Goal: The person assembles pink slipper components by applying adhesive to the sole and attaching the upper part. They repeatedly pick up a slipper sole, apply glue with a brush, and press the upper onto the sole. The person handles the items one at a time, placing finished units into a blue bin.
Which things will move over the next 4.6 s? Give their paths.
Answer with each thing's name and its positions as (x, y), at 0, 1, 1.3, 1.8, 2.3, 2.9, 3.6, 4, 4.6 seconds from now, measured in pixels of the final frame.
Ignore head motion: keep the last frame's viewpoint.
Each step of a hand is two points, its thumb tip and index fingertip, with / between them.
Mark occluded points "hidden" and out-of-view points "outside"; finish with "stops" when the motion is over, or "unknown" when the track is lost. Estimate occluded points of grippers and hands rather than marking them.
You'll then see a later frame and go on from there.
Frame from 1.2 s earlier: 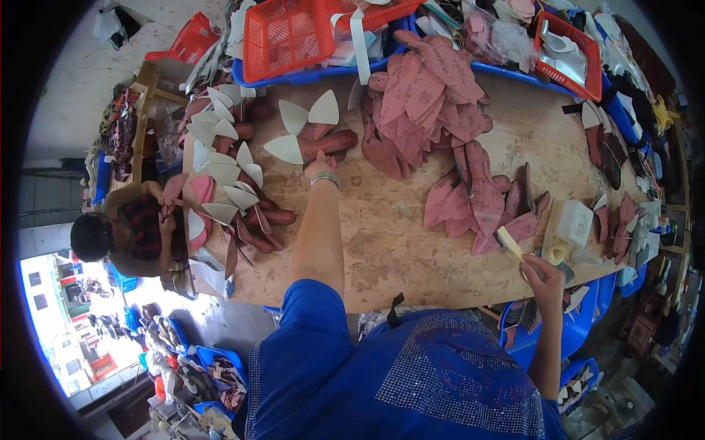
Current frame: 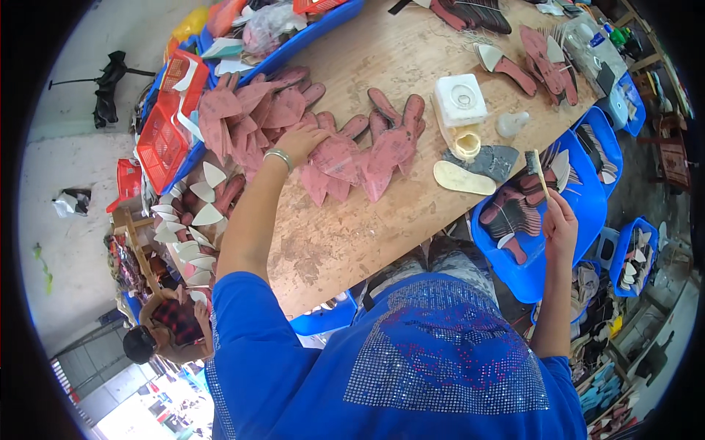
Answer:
cream-handled glue brush: (541, 178) (482, 148) (463, 173) (402, 210) (430, 158) (478, 144) (447, 218) (450, 202) (440, 207)
pink sole with white pointed toe: (313, 165) (376, 217) (394, 219) (389, 228) (379, 225) (394, 207) (382, 199) (375, 211) (380, 223)
left hand: (307, 150)/(329, 134) (375, 223)/(391, 218) (395, 228)/(410, 221) (394, 240)/(409, 226) (373, 226)/(393, 225) (399, 247)/(370, 223) (393, 237)/(363, 222) (385, 246)/(356, 231) (383, 259)/(359, 241)
right hand: (552, 200)/(547, 189) (489, 154)/(491, 155) (479, 187)/(477, 181) (430, 209)/(428, 203) (444, 173)/(442, 164) (484, 149)/(484, 149) (466, 230)/(461, 217) (467, 218)/(463, 206) (464, 219)/(459, 207)

